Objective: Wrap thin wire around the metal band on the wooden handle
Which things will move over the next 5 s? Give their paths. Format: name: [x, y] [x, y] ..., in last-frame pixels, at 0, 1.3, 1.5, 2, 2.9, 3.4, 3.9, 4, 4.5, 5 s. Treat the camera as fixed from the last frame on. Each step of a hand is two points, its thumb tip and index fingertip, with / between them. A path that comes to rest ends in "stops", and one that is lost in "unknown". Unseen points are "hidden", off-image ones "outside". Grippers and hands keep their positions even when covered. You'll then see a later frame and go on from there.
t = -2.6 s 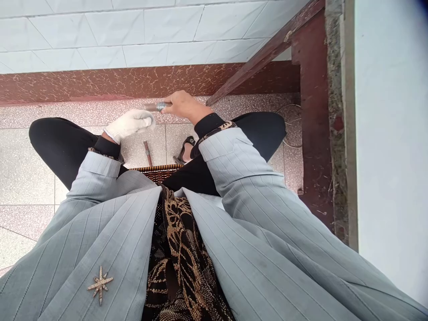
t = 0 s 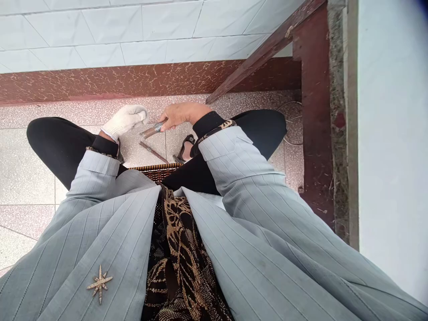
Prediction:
bent wooden handle with metal band: [160, 127] [162, 128] [162, 106] [172, 76] [157, 107] [162, 101] [160, 121] [163, 88] [166, 89] [158, 127]
thin wire: [148, 119] [153, 122] [150, 117] [156, 117] [156, 118] [155, 118] [149, 115] [148, 111] [153, 117] [144, 114]
small brown stick wire spool: [153, 152] [155, 149] [155, 149] [155, 143] [155, 140] [155, 140] [155, 140] [155, 140] [153, 136] [154, 136]
left hand: [147, 115]/[145, 124] [150, 123]/[148, 128] [150, 116]/[150, 122] [157, 123]/[153, 129] [147, 112]/[145, 119] [154, 123]/[153, 129] [148, 116]/[147, 121] [148, 112]/[148, 120] [155, 122]/[151, 129] [141, 110]/[140, 117]
right hand: [163, 131]/[164, 131] [164, 132]/[165, 132] [161, 112]/[160, 113] [165, 79]/[168, 87] [157, 111]/[159, 114] [162, 109]/[165, 109] [162, 124]/[158, 126] [159, 94]/[158, 96] [163, 95]/[165, 97] [160, 131]/[158, 130]

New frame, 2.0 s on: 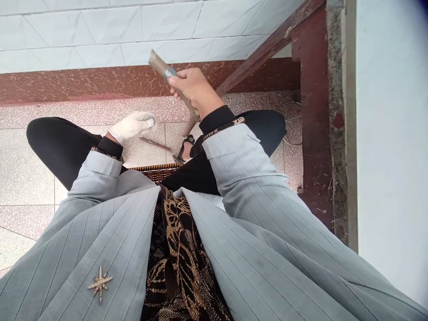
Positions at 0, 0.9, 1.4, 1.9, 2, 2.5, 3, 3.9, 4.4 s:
bent wooden handle with metal band: [172, 76] [157, 108] [162, 102] [159, 121] [163, 88] [166, 89] [158, 127] [160, 120] [175, 66]
thin wire: [156, 117] [156, 118] [155, 118] [149, 115] [148, 111] [153, 117] [144, 114] [153, 121] [148, 111]
small brown stick wire spool: [155, 144] [155, 140] [155, 140] [155, 140] [155, 140] [153, 136] stops
left hand: [157, 123]/[153, 129] [147, 112]/[145, 119] [154, 123]/[153, 130] [148, 116]/[147, 121] [148, 112]/[148, 120] [154, 122]/[151, 129] [141, 110]/[140, 117] [151, 124]/[149, 130] [151, 112]/[149, 121]
right hand: [164, 80]/[168, 87] [157, 112]/[159, 114] [161, 109]/[165, 109] [162, 124]/[158, 126] [159, 94]/[158, 96] [163, 95]/[165, 97] [160, 131]/[158, 130] [163, 126]/[162, 124] [167, 71]/[170, 77]

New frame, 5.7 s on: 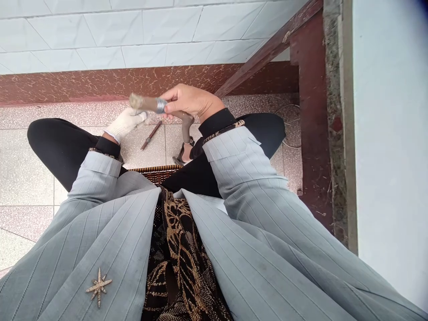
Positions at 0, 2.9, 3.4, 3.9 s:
bent wooden handle with metal band: [163, 106] [164, 92] [160, 132] [161, 91]
small brown stick wire spool: [151, 136] [136, 142] stops
right hand: [158, 111]/[158, 113] [160, 99]/[164, 102] [164, 135]/[164, 136] [158, 98]/[162, 101]

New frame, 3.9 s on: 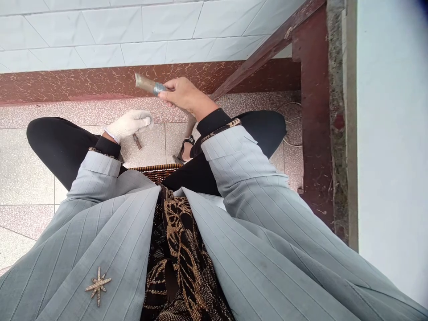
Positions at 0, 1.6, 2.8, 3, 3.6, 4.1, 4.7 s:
bent wooden handle with metal band: [160, 89] hidden [159, 127] [161, 121] [158, 102] [161, 129] [161, 95]
thin wire: hidden [152, 124] [149, 116] [148, 115] [154, 120] [154, 126] [150, 112]

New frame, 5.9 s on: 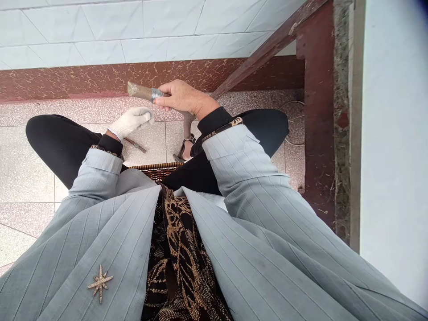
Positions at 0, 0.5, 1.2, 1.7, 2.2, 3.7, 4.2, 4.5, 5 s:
bent wooden handle with metal band: [158, 95] [159, 116] [162, 90] [159, 113] [161, 107] [159, 134] [160, 91] [159, 111] [159, 133]
thin wire: [152, 113] [152, 120] [148, 109] [153, 121] hidden [151, 123] [156, 119] [154, 122] [153, 123]
left hand: [151, 116]/[151, 123] [149, 126]/[148, 131] [147, 114]/[150, 119] [150, 128]/[149, 132] [146, 115]/[149, 117] [146, 126]/[147, 130] [153, 125]/[153, 131] [151, 128]/[150, 132] [149, 124]/[150, 128]
right hand: [152, 104]/[158, 108] [158, 124]/[165, 120] [155, 98]/[162, 103] [157, 122]/[161, 119] [156, 116]/[156, 116] [159, 139]/[163, 140] [155, 92]/[163, 101] [159, 117]/[163, 117] [162, 135]/[165, 136]

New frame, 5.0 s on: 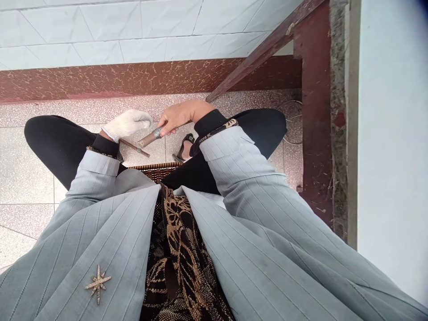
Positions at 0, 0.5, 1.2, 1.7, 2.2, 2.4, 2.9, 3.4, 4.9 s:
bent wooden handle with metal band: [158, 133] [163, 88] [159, 130] [166, 80] [158, 119] [159, 129] [164, 82] [160, 121] [160, 130]
small brown stick wire spool: [134, 147] [133, 145] [132, 143] [128, 141] [138, 152] stops
right hand: [161, 135]/[164, 136] [156, 94]/[161, 98] [162, 133]/[165, 134] [159, 86]/[162, 92] [160, 125]/[162, 125] [162, 133]/[162, 134] [156, 84]/[158, 94] [163, 126]/[165, 124] [159, 131]/[169, 133]

